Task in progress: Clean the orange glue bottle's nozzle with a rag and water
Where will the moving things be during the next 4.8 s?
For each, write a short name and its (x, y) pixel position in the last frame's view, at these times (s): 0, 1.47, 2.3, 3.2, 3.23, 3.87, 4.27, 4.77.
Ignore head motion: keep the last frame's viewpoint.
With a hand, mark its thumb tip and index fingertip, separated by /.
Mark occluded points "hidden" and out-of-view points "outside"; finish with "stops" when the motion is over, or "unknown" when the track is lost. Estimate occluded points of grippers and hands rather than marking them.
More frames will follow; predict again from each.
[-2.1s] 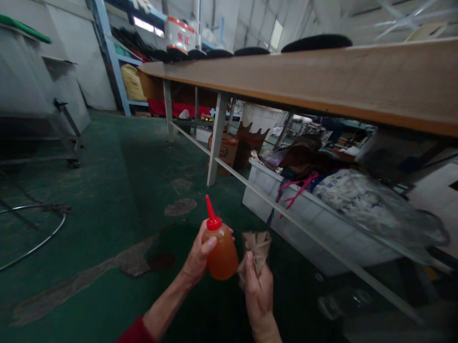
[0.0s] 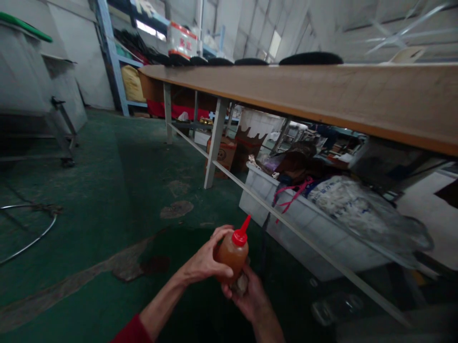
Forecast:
orange glue bottle with red nozzle: (232, 255) (236, 263) (233, 257) (219, 233) (221, 229) (218, 247) (234, 253) (218, 232)
beige rag: (242, 283) hidden (251, 244) (225, 244) (218, 250) (233, 258) (239, 290) (243, 249)
left hand: (235, 275)/(236, 235) (245, 282)/(239, 244) (233, 247)/(233, 225) (217, 235)/(219, 220) (216, 234)/(218, 220) (209, 235)/(210, 218) (242, 274)/(241, 235) (219, 236)/(215, 218)

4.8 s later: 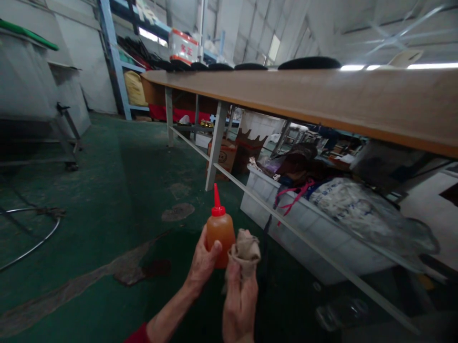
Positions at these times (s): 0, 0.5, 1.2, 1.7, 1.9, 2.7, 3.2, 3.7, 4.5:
orange glue bottle with red nozzle: (220, 236) (230, 257) (227, 261) (222, 257) (222, 261) (225, 254) (230, 268) (230, 266) (227, 258)
beige rag: (245, 253) (250, 260) (249, 242) (243, 232) (246, 241) (240, 250) (255, 250) (254, 254) (250, 253)
left hand: (221, 241)/(216, 222) (218, 241)/(221, 224) (221, 253)/(223, 223) (222, 247)/(219, 224) (217, 250)/(217, 221) (241, 262)/(227, 223) (235, 268)/(230, 229) (235, 269)/(230, 227) (238, 272)/(233, 231)
right hand: (237, 258)/(244, 239) (249, 251)/(236, 243) (251, 248)/(241, 235) (239, 241)/(228, 232) (244, 248)/(235, 239) (235, 259)/(237, 235) (250, 245)/(245, 230) (247, 251)/(243, 235) (245, 254)/(243, 233)

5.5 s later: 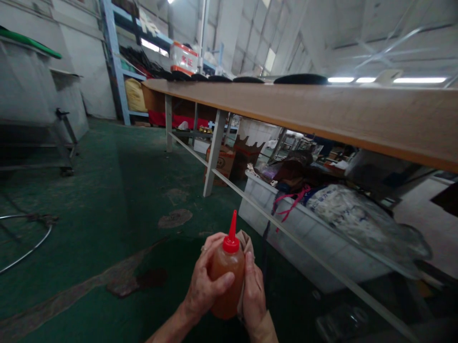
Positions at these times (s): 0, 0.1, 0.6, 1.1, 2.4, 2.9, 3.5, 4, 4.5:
orange glue bottle with red nozzle: (228, 274) (230, 275) (243, 274) (240, 261) outside outside hidden hidden hidden
beige rag: (245, 248) (248, 245) (264, 268) (257, 270) hidden hidden (344, 303) (289, 308) outside
left hand: (235, 274)/(232, 242) (237, 274)/(233, 241) (254, 282)/(245, 237) (253, 255)/(246, 237) outside outside (323, 279)/(325, 271) (289, 301)/(295, 298) (273, 316)/(278, 331)
right hand: (248, 252)/(233, 240) (252, 250)/(237, 237) (257, 257)/(242, 250) (262, 257)/(250, 248) unknown

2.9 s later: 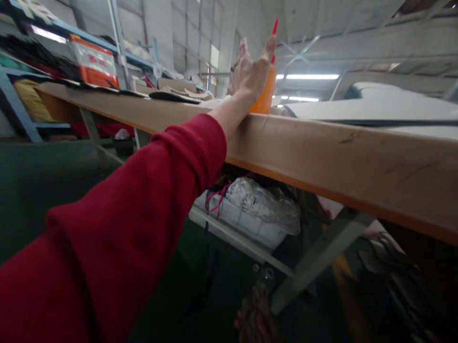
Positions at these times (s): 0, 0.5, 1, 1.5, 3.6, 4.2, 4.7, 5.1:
beige rag: hidden (221, 278) (195, 297) (190, 334) hidden hidden hidden (189, 323)
clear plastic water bottle: (266, 281) (266, 281) (266, 281) (266, 281) (185, 293) (189, 300) (215, 312) (229, 320)
small white bottle cap: (256, 268) (256, 268) (256, 268) (256, 268) hidden hidden (242, 279) (231, 294)
left hand: (268, 39)/(245, 40) (207, 265)/(219, 256) (192, 292)/(204, 286) (191, 308)/(194, 319) (193, 283)/(189, 274) (198, 290)/(194, 280) (220, 316)/(216, 297) (227, 327)/(226, 303)

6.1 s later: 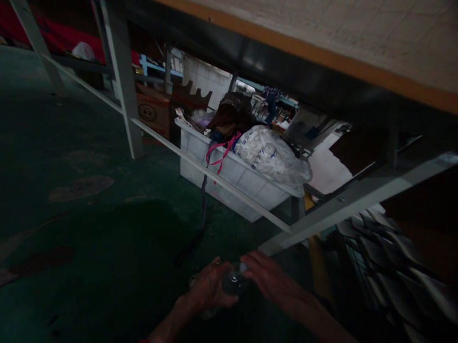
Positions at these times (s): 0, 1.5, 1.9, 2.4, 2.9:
clear plastic water bottle: (229, 284) (232, 283) (233, 291) (228, 300) (228, 281)
small white bottle cap: (244, 268) (247, 270) (249, 278) (245, 278) (237, 261)
left hand: (232, 299)/(233, 275) (234, 299)/(233, 275) (236, 308)/(237, 283) (237, 322)/(242, 287) (230, 288)/(229, 274)
right hand: (246, 272)/(238, 268) (247, 279)/(245, 267) (248, 288)/(246, 276) (248, 285)/(239, 270) (233, 258)/(238, 264)

